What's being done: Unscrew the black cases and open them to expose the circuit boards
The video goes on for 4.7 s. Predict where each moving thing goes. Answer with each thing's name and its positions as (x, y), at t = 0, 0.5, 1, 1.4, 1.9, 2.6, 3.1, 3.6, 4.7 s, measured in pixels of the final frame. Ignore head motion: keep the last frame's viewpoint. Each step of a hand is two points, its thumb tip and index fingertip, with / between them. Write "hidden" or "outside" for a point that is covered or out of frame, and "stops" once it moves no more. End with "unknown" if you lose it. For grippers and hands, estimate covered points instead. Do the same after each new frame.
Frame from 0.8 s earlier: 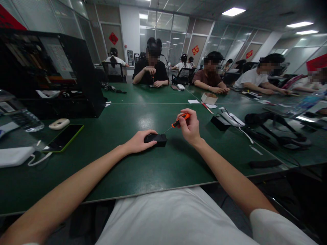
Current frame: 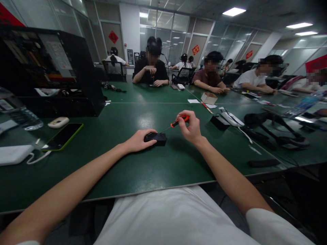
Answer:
orange and black screwdriver: (177, 122) (177, 123) (173, 118) (169, 114) (163, 118) (166, 117) (165, 116) (175, 116) (158, 125)
left hand: (157, 141)/(158, 135) (157, 142)/(157, 136) (157, 142)/(157, 136) (157, 142)/(157, 135) (157, 142)/(157, 135) (157, 142)/(157, 135) (157, 142)/(157, 135) (157, 142)/(157, 136) (151, 128)/(152, 122)
right hand: (179, 119)/(179, 115) (180, 119)/(180, 115) (170, 114)/(172, 107) (165, 109)/(168, 102) (160, 117)/(159, 104) (160, 121)/(163, 102) (161, 123)/(162, 102) (168, 109)/(170, 119) (147, 128)/(143, 129)

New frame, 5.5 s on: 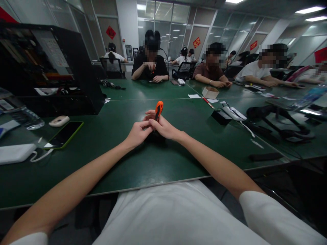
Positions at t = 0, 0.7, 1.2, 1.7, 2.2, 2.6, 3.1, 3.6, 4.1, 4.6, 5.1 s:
orange and black screwdriver: (157, 116) (158, 118) (183, 126) (186, 131) (185, 130) (186, 129) (177, 134) (179, 131) (177, 127) (168, 132) (169, 131)
black case with green circuit board: (155, 134) (158, 137) (158, 139) (158, 139) (158, 139) (158, 138) (157, 141) (158, 141) (157, 142) (156, 141) (154, 141)
left hand: (155, 126)/(158, 129) (159, 131)/(157, 129) (162, 137)/(161, 132) (161, 138)/(159, 132) (160, 139)/(159, 133) (160, 139)/(160, 133) (161, 141)/(161, 134) (161, 142)/(161, 135) (161, 141)/(159, 135) (158, 142)/(158, 134) (153, 141)/(153, 134)
right hand: (149, 120)/(145, 114) (155, 121)/(156, 118) (181, 130)/(177, 130) (185, 133)/(178, 132) (185, 133)/(179, 132) (185, 133)/(179, 132) (177, 137)/(171, 133) (174, 135)/(179, 133) (173, 129)/(179, 128) (165, 134)/(169, 132) (168, 134)/(170, 131)

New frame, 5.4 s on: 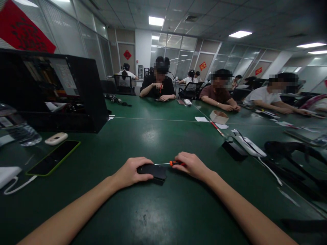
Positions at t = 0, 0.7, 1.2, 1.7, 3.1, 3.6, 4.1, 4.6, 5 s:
orange and black screwdriver: (175, 163) (167, 165) stops
black case with green circuit board: (154, 178) (154, 178) (153, 173) (153, 173) (157, 176) (156, 175) (156, 174) (158, 178) (210, 172)
flat black case lid: (152, 171) (152, 171) (151, 160) (138, 146) (147, 158) (146, 156) (147, 156) (146, 152) (149, 156)
left hand: (153, 178)/(154, 166) (154, 180)/(155, 166) (152, 163)/(151, 158) (134, 140)/(140, 147) (154, 169)/(155, 156) (147, 165)/(153, 156) (149, 163)/(152, 157) (147, 159)/(150, 151) (149, 157)/(151, 155)
right hand: (173, 167)/(175, 163) (168, 169)/(163, 163) (169, 168)/(163, 163) (169, 167)/(164, 163) (163, 183)/(159, 173) (163, 183)/(161, 175) (163, 181)/(163, 177) (160, 189)/(155, 170) (211, 178)/(211, 166)

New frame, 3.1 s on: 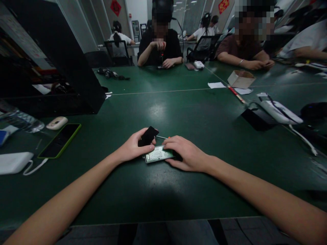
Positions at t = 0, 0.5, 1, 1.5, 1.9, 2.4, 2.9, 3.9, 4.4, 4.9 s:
black case with green circuit board: (160, 155) (159, 154) (159, 153) (161, 156) (223, 146) (281, 144) (279, 148) stops
flat black case lid: (148, 137) (148, 135) (149, 134) (147, 130) (150, 133) (156, 137) (158, 146) (283, 134) stops
left hand: (156, 147)/(157, 133) (150, 144)/(155, 134) (152, 141)/(154, 134) (148, 137)/(152, 128) (151, 135)/(153, 133) (155, 141)/(153, 136) (154, 149)/(158, 149) (155, 144)/(159, 144) stops
right hand: (168, 160)/(163, 151) (168, 160)/(166, 153) (167, 159)/(167, 154) (165, 165)/(158, 148) (223, 152)/(224, 139) (272, 146)/(279, 143) (162, 152)/(168, 154) (288, 143)/(291, 137) (289, 145)/(289, 139) (289, 145)/(291, 140)

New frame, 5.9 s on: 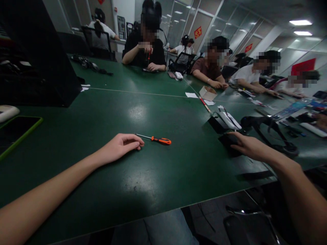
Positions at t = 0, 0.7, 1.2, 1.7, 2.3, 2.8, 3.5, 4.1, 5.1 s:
orange and black screwdriver: (157, 140) (157, 140) (157, 140) (157, 140) (157, 140) (157, 140) (160, 144) (172, 131) (162, 108)
closed black case: (217, 125) (217, 125) (217, 125) (217, 125) (217, 125) (197, 120) (128, 133) (143, 137) (146, 137)
left hand: (141, 144)/(144, 146) (141, 144)/(144, 145) (141, 144)/(144, 146) (141, 144)/(143, 146) (141, 144)/(144, 146) (138, 140)/(141, 141) (133, 134)/(131, 125) (147, 140)/(145, 133) (149, 140)/(150, 131)
right hand: (231, 144)/(226, 134) (226, 142)/(225, 135) (233, 131)/(223, 133) (236, 131)/(226, 134) (233, 131)/(225, 134) (198, 122)/(200, 119) (153, 150)/(153, 143) (175, 132)/(174, 129) (160, 110)/(161, 108)

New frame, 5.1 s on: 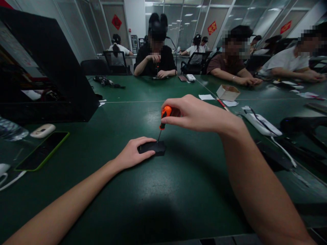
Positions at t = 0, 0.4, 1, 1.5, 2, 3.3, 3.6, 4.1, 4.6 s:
orange and black screwdriver: (163, 120) (163, 123) (164, 123) (161, 124) (160, 123) (163, 126) (160, 125) (152, 131) (144, 130)
closed black case: (152, 148) (152, 149) (153, 149) (152, 149) (152, 149) (150, 148) (153, 145) (139, 156) (140, 155)
left hand: (155, 152)/(157, 142) (155, 152)/(157, 142) (155, 153)/(157, 142) (155, 152)/(157, 142) (154, 152)/(155, 142) (151, 156)/(155, 144) (149, 152)/(159, 144) (141, 163)/(148, 148) (141, 162)/(148, 147)
right hand: (161, 123)/(163, 119) (160, 125)/(164, 122) (162, 122)/(167, 119) (160, 125)/(161, 121) (160, 124)/(158, 120) (161, 124)/(159, 126) (155, 127)/(155, 128) (146, 130)/(150, 127) (136, 132)/(130, 125)

